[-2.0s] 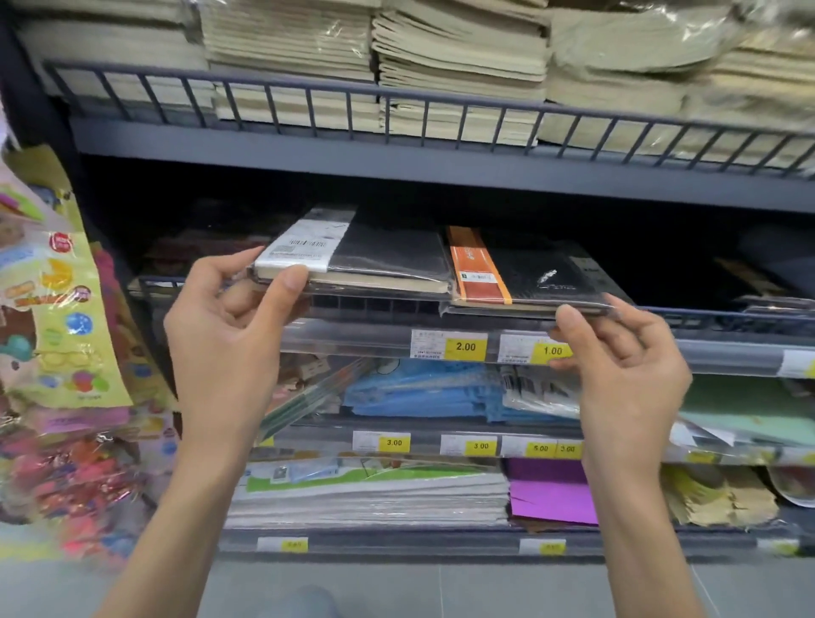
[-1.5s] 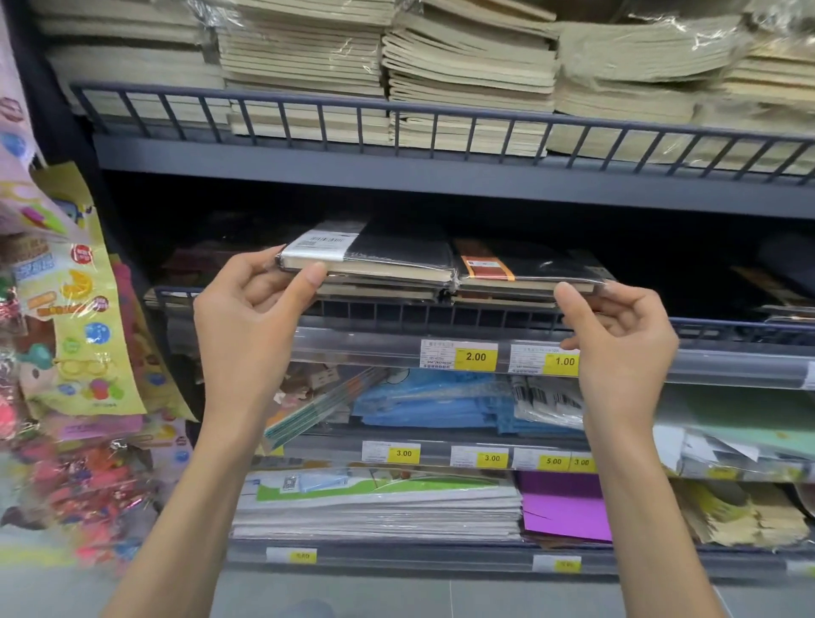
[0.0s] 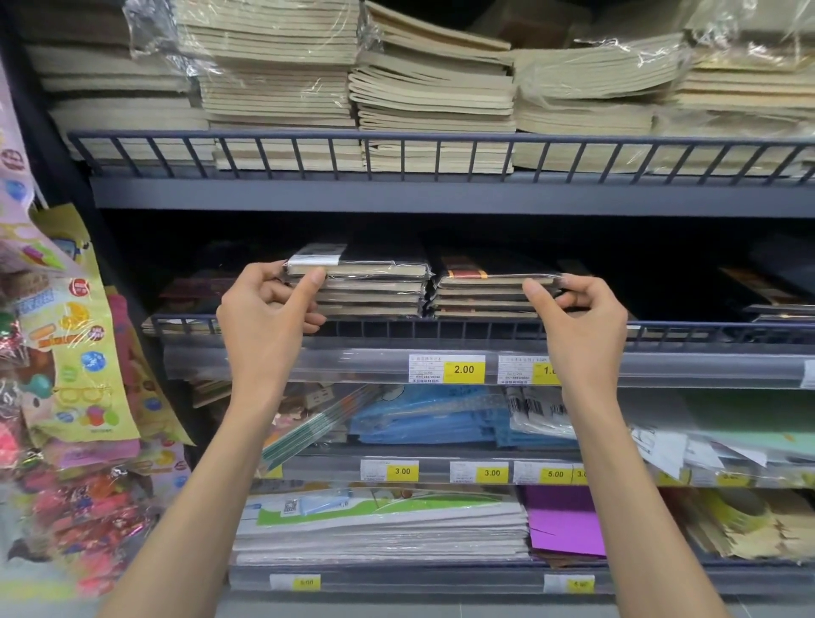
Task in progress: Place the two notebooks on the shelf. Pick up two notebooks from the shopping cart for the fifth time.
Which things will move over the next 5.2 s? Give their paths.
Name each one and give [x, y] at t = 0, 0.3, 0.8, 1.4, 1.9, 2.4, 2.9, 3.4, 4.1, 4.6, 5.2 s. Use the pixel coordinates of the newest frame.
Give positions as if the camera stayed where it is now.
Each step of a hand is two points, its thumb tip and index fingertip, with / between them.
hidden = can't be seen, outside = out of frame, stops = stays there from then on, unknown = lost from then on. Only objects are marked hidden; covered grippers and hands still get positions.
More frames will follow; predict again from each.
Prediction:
black notebook with white band: [360, 259] [360, 259] [372, 246] [372, 246] [372, 246] [372, 246] hidden hidden hidden hidden hidden
left hand: [316, 266]/[290, 265] [305, 279]/[289, 274] [333, 318]/[330, 305] [322, 289]/[317, 257] outside outside unknown
right hand: [535, 277]/[557, 276] [535, 280]/[561, 273] [518, 331]/[530, 306] [524, 304]/[528, 272] outside unknown

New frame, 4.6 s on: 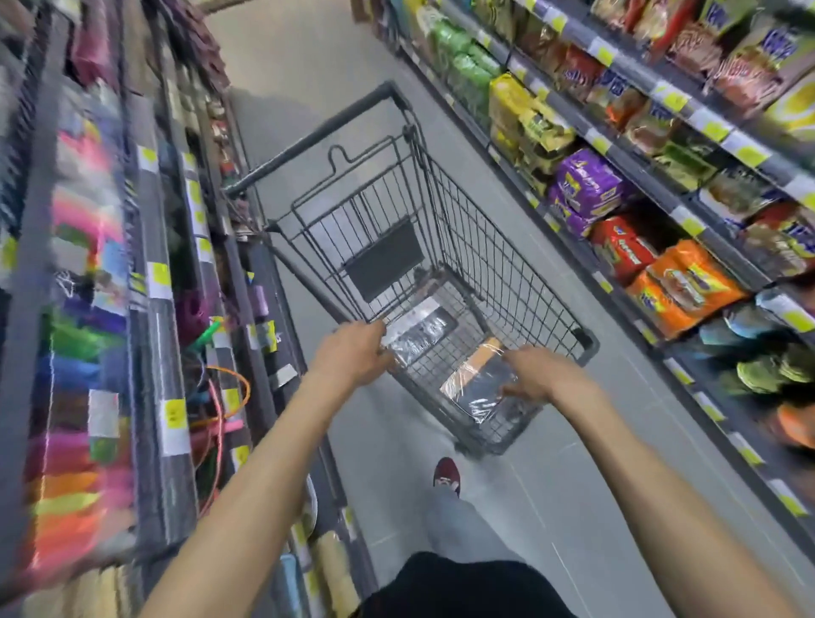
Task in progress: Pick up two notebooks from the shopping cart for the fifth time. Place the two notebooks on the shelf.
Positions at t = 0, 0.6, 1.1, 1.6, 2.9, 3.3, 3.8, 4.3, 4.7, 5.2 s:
black notebook with white band: [418, 331] [418, 331] [418, 331] [420, 326] [423, 330] [432, 309] [422, 271] [432, 175] [467, 123] [532, 151]
black notebook with orange band: [481, 380] [481, 380] [481, 380] [487, 378] [486, 375] [487, 355] [484, 309] [515, 248] [574, 194] [653, 262]
left hand: [389, 348]/[377, 340] [409, 311]/[403, 308] [386, 318]/[380, 321] [390, 332]/[390, 324] [392, 343]/[388, 339] [410, 310]/[406, 309] [385, 272]/[384, 275] [377, 178]/[383, 190] [387, 129]/[402, 142] [430, 164]/[444, 155]
right hand: [495, 391]/[502, 362] [486, 353]/[499, 347] [475, 387]/[482, 392] [478, 400]/[490, 411] [470, 403]/[484, 410] [479, 375]/[490, 378] [489, 334]/[496, 323] [497, 297]/[514, 280] [515, 257]/[545, 248] [570, 346]/[604, 327]

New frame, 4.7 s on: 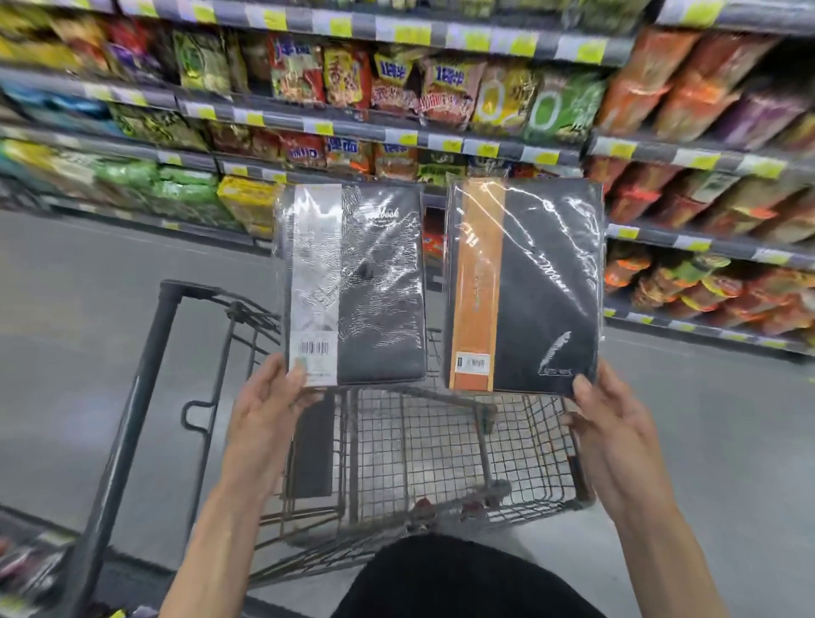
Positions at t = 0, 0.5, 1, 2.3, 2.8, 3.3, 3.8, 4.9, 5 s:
black notebook with white band: [355, 284] [486, 282] [790, 314] outside outside outside outside outside outside
black notebook with orange band: [525, 285] [682, 311] outside outside outside outside outside outside outside
left hand: [305, 366]/[301, 351] [418, 373]/[420, 351] [704, 392]/[701, 366] outside outside outside outside outside outside
right hand: [573, 386]/[565, 351] [721, 432]/[726, 395] outside outside outside outside outside outside outside

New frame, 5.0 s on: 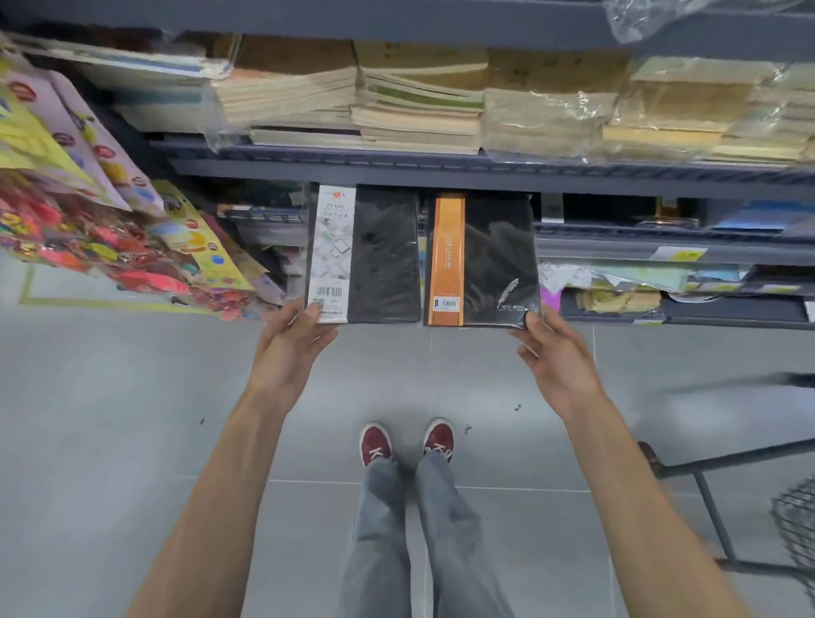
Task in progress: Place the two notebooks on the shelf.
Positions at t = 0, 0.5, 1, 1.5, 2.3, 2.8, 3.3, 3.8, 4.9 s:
black notebook with white band: [364, 255] [363, 239] [358, 231] [361, 216] [360, 194] [355, 183] [359, 184] [357, 184] [362, 174]
black notebook with orange band: [483, 260] [471, 249] [474, 234] [473, 221] [470, 203] [470, 194] [470, 189] stops
stack of white-banded notebooks: [368, 220] [368, 220] [368, 220] [368, 220] [368, 220] [368, 220] [368, 220] [368, 220] [365, 201]
left hand: [318, 308]/[325, 301] [319, 278]/[324, 274] [327, 277]/[298, 249] [334, 247]/[307, 236] [334, 222]/[312, 228] [330, 211]/[306, 208] [336, 210]/[312, 209] [320, 230]/[307, 217] [316, 205]/[314, 203]
right hand: [524, 318]/[522, 304] [510, 299]/[507, 286] [494, 278]/[520, 256] [492, 253]/[520, 235] [491, 229]/[514, 218] [490, 218]/[512, 206] [490, 211]/[517, 195] [438, 241]/[441, 241] [393, 209]/[403, 229]

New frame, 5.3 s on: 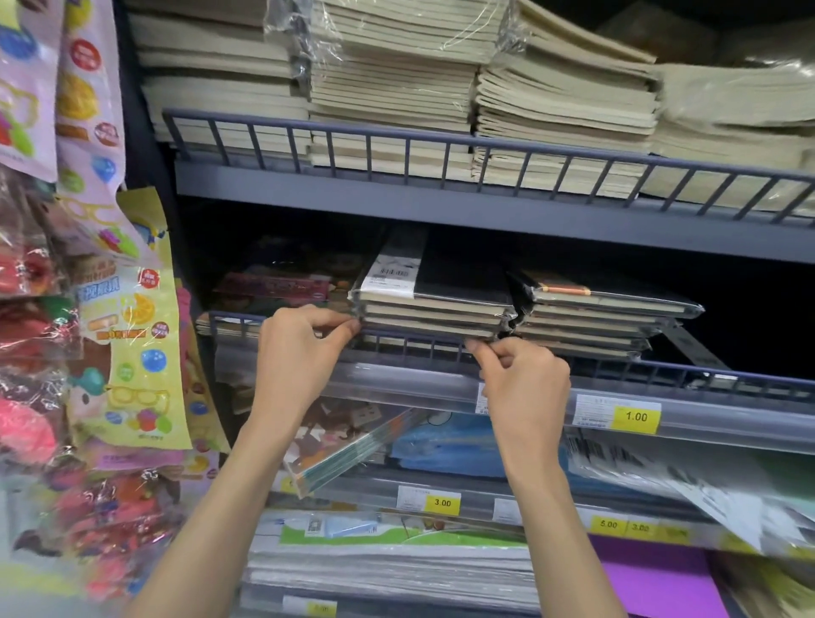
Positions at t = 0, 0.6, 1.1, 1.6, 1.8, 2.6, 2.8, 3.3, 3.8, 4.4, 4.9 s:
left hand: [353, 317]/[351, 313] [361, 317]/[358, 310] [363, 310]/[361, 317] [358, 311]/[351, 299] [371, 311]/[359, 299] [359, 302]/[358, 305] [361, 300]/[354, 300] [361, 287]/[351, 280] [365, 290]/[358, 288] [386, 325]/[381, 307] [537, 332]/[515, 316]
right hand: [472, 337]/[481, 368] [481, 331]/[486, 366] [482, 320]/[494, 362] [484, 318]/[486, 350] [485, 312]/[486, 347] [486, 315]/[490, 354] [488, 319]/[491, 346] [487, 306]/[500, 301] [487, 305]/[495, 311] [510, 335]/[519, 315] [666, 346]/[685, 337]

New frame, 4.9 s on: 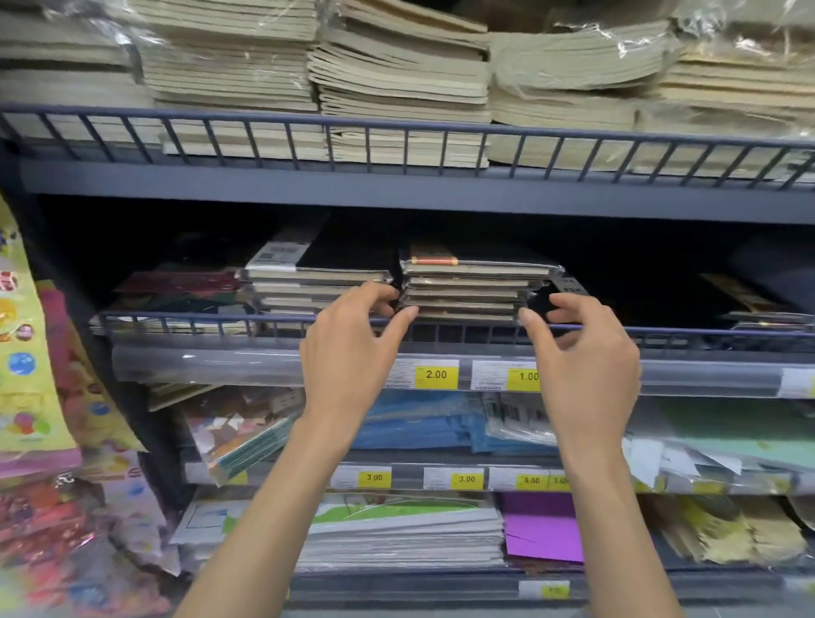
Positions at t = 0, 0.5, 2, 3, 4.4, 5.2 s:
black notebook with orange band: [469, 282] [466, 282] [464, 302] [465, 303] [461, 300] [470, 303]
stack of orange-banded notebooks: [466, 303] [463, 303] [460, 318] [463, 318] [462, 317] [468, 320]
left hand: [413, 304]/[397, 290] [409, 307]/[394, 299] [401, 302]/[399, 315] [409, 301]/[396, 297] [413, 297]/[397, 288] [420, 295]/[401, 282]
right hand: [530, 306]/[553, 297] [503, 306]/[520, 296] [511, 303]/[517, 307] [518, 292]/[537, 280] [532, 293]/[527, 295] [534, 297]/[539, 283]

